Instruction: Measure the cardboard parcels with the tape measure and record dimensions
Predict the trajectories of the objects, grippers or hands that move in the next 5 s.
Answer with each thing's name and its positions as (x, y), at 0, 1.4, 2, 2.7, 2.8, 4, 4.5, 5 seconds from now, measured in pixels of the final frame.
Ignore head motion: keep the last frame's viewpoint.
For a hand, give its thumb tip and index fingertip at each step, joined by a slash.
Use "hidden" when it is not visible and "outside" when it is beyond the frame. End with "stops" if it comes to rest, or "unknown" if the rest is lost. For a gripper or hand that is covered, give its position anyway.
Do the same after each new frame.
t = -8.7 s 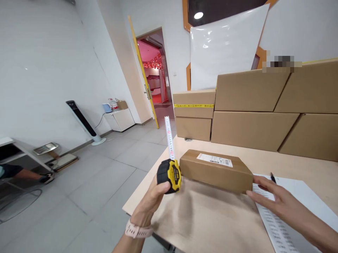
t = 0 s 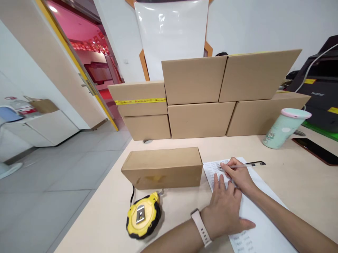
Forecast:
right hand: (221, 163)/(229, 169) (225, 166)/(233, 171) stops

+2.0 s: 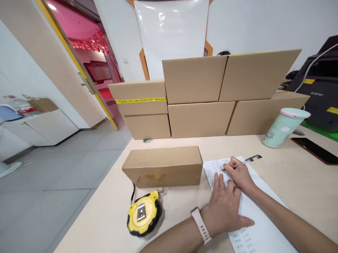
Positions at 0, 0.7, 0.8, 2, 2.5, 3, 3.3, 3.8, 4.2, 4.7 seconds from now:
yellow and black tape measure: (144, 213) (144, 213) (144, 213) (144, 213) (144, 213) (144, 213) (144, 213) (144, 213) (144, 213) (151, 215)
black and clear pen: (241, 163) (242, 162) (243, 162) (243, 163) (243, 162) (243, 163) (244, 162) (243, 162) (240, 172) (209, 198)
left hand: (261, 227)/(237, 190) (262, 228)/(236, 192) (262, 228)/(236, 192) (263, 228)/(236, 191) (262, 228)/(236, 191) (262, 228)/(236, 191) (262, 227)/(236, 192) (262, 228)/(236, 192) (258, 227)/(236, 192) (160, 244)/(154, 206)
right hand: (224, 165)/(232, 169) (225, 165)/(233, 170) (226, 164)/(234, 169) (226, 164)/(234, 169) (227, 164)/(235, 169) (227, 164)/(234, 169) (227, 165)/(235, 169) (227, 164)/(235, 169) (230, 161)/(228, 162) (231, 156)/(228, 149)

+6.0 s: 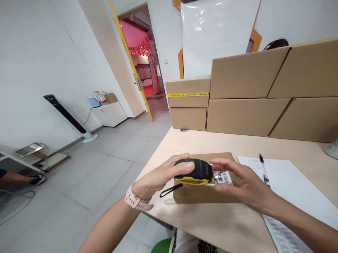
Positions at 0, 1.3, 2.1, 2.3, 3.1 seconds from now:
yellow and black tape measure: (194, 172) (163, 167) (156, 172) stops
left hand: (194, 164)/(199, 170) (164, 158)/(169, 163) (155, 162)/(159, 169) stops
right hand: (216, 183)/(210, 165) (238, 170)/(236, 170) (239, 172)/(238, 173) stops

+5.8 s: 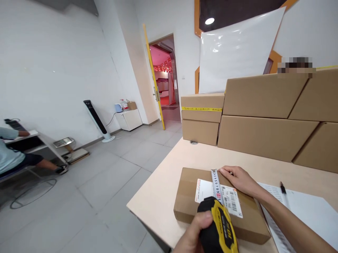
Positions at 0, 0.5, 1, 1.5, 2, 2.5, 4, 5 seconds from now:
yellow and black tape measure: (218, 226) (221, 233) (217, 232) (214, 230) outside outside outside outside
left hand: (208, 214)/(224, 208) (218, 232)/(231, 223) unknown
right hand: (221, 169)/(218, 177) (219, 171)/(211, 176) (218, 174)/(214, 182) (220, 171)/(221, 179) (221, 170)/(226, 183) (222, 169)/(222, 179) (222, 170)/(226, 181) (221, 170)/(226, 181)

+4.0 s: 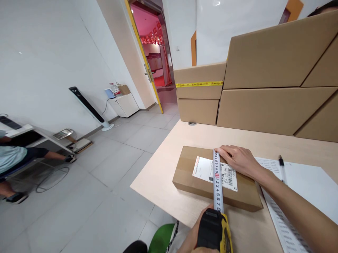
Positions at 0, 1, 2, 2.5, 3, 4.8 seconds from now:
small cardboard parcel with shipping label: (215, 176) (215, 176) (215, 176) (215, 179) (219, 147) (216, 145)
yellow and black tape measure: (215, 232) (215, 233) (158, 214) (160, 191) (168, 140) (195, 179)
left hand: (213, 206)/(228, 223) (217, 233)/(227, 221) (157, 200)/(165, 179) (155, 190)/(162, 178) (167, 135)/(173, 131) (191, 166)/(209, 176)
right hand: (220, 149)/(224, 159) (219, 149)/(224, 159) (254, 151)/(244, 143) unknown

